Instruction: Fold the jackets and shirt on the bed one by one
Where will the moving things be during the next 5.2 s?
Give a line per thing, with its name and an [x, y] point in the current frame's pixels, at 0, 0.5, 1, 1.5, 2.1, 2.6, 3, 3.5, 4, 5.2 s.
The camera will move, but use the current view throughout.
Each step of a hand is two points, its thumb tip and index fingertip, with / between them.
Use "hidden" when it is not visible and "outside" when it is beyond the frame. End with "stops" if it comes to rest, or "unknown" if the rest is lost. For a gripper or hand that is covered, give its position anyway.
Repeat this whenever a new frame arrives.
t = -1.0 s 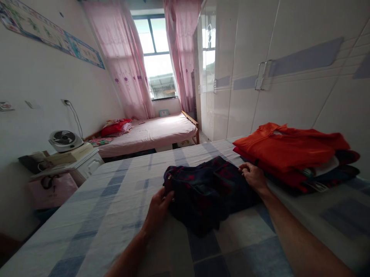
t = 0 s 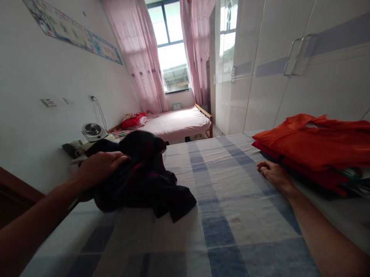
dark navy patterned garment: [139, 175] [148, 190] [71, 184] [87, 209] stops
orange shirt: [315, 141] [315, 141] [315, 141] [315, 141] [321, 140] [205, 159] [162, 198] [179, 198] [176, 198] hidden
left hand: [114, 144]/[112, 148] [140, 197]/[142, 178] [96, 184]/[97, 174] [154, 199]/[156, 185] [167, 202]/[169, 194] [166, 200]/[165, 185] [159, 202]/[155, 187] [163, 191]/[166, 189] [164, 191]/[168, 188] unknown
right hand: [261, 168]/[257, 167] [260, 168]/[257, 167] [258, 167]/[256, 167] [267, 144]/[260, 142] [299, 136]/[308, 131] [183, 162]/[178, 156] [188, 195]/[181, 188] [233, 173]/[227, 172] stops

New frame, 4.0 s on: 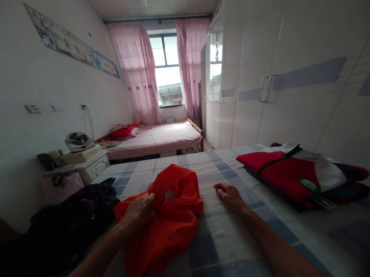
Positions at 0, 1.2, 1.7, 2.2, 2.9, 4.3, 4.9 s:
orange shirt: [162, 215] hidden hidden [77, 216] stops
red and white track jacket: [292, 173] [292, 173] [292, 173] [292, 173] [288, 172] [164, 205] [171, 222]
right hand: [218, 189]/[213, 188] [219, 190]/[214, 189] [219, 190]/[214, 189] [238, 168]/[233, 163] [279, 160]/[286, 164] [194, 171]/[198, 172] [216, 192]/[213, 192]

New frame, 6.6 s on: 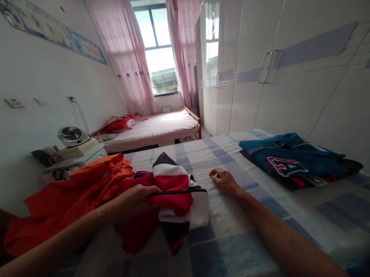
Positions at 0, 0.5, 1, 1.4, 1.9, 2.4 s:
right hand: [214, 176]/[209, 176] [213, 176]/[210, 176] [214, 175]/[210, 176] [213, 176]/[209, 176] [225, 162]/[221, 160] [268, 148]/[279, 150]

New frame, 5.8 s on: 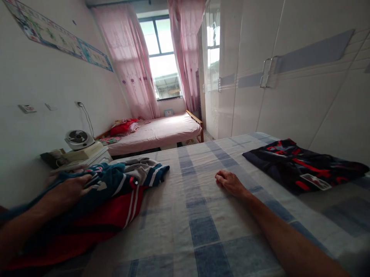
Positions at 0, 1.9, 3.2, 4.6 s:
teal varsity jacket: [95, 189] [56, 191] stops
black jacket with red print: [301, 165] [301, 165] [291, 163] [170, 187]
left hand: [93, 175]/[90, 178] [141, 163]/[137, 157] [171, 206]/[175, 199] [180, 200]/[178, 188]
right hand: [216, 176]/[217, 181] [218, 176]/[215, 177] [291, 154]/[297, 154] [235, 165]/[231, 166]

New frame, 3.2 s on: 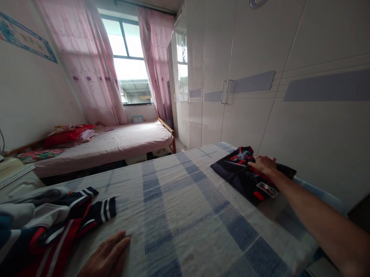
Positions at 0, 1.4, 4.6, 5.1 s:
black jacket with red print: [250, 173] [139, 239] hidden outside
left hand: [123, 255]/[131, 241] [133, 250]/[132, 229] unknown
right hand: [248, 162]/[252, 162] [204, 179]/[201, 180] [203, 185]/[200, 187] [200, 186]/[198, 187]

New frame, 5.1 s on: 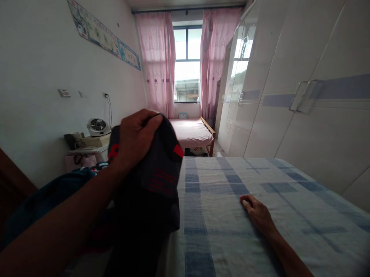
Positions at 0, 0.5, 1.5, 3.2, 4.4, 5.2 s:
black jacket with red print: [147, 185] [225, 192] [220, 221] [233, 228] [221, 212] [225, 229]
left hand: [157, 115]/[159, 119] [198, 110]/[200, 117] [191, 194]/[193, 193] unknown

